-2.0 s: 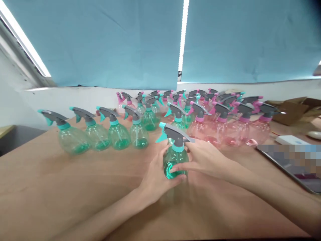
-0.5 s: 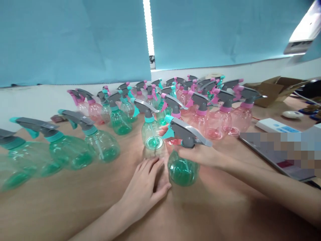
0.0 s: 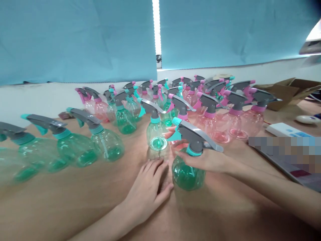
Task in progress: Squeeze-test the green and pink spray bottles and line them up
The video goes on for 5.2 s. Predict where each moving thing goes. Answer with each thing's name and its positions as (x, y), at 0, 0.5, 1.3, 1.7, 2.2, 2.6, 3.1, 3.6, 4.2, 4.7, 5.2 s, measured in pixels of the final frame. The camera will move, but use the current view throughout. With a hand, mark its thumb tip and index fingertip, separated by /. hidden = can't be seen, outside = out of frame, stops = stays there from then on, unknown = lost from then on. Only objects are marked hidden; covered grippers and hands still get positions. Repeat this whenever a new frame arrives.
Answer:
right hand: (177, 151)/(167, 138) (181, 153)/(178, 151) (182, 152)/(182, 153) (183, 153)/(177, 151) (185, 151)/(179, 152) (180, 151)/(177, 147) (179, 150)/(181, 151) (177, 152)/(170, 145) (182, 151)/(179, 149) (181, 152)/(179, 149) (182, 153)/(175, 151)

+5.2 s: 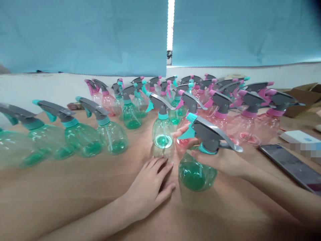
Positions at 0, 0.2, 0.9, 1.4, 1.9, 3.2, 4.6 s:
right hand: (190, 152)/(183, 148) (191, 151)/(184, 148) (191, 150)/(191, 150) (189, 148)/(191, 149) (190, 148)/(189, 148) (190, 151)/(179, 142) (189, 149)/(187, 148)

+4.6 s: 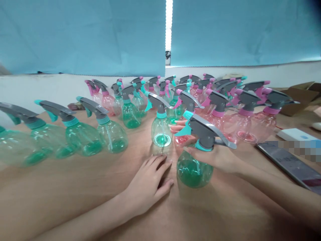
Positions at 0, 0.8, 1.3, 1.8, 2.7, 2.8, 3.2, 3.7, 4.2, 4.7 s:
green spray bottle: (197, 157) (197, 156) (198, 156) (197, 156) (200, 173) (200, 173) (197, 171) (196, 172) (196, 172) (196, 163)
right hand: (186, 147)/(184, 145) (185, 146)/(180, 140) (185, 146)/(174, 130) (187, 147)/(179, 142) (190, 164)/(180, 162) unknown

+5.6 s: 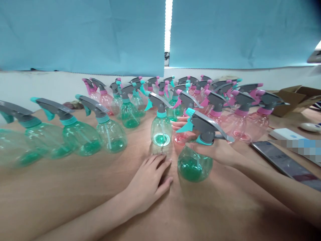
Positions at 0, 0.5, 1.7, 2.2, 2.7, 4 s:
green spray bottle: (197, 151) (196, 156) (199, 158) (200, 158) (181, 165) (134, 133)
left hand: (171, 178)/(172, 162) (170, 178)/(172, 162) (170, 177)/(172, 162) (170, 177)/(173, 162) (182, 187)/(173, 152) (137, 138)/(127, 126)
right hand: (187, 145)/(183, 142) (187, 148)/(184, 145) (183, 149)/(179, 146) (182, 151)/(177, 147) (165, 152)/(168, 145) (157, 129)/(166, 116)

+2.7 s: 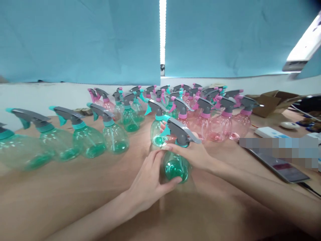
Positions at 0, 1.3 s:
green spray bottle: (177, 157) (136, 134)
left hand: (179, 178)/(170, 148) (139, 139)/(130, 128)
right hand: (164, 146)/(166, 141) (157, 130)/(164, 119)

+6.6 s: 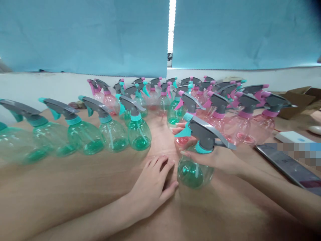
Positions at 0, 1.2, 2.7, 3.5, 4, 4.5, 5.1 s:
right hand: (183, 149)/(183, 149) (185, 149)/(185, 147) (187, 149)/(183, 147) (185, 150)/(178, 137) (186, 149)/(183, 147) stops

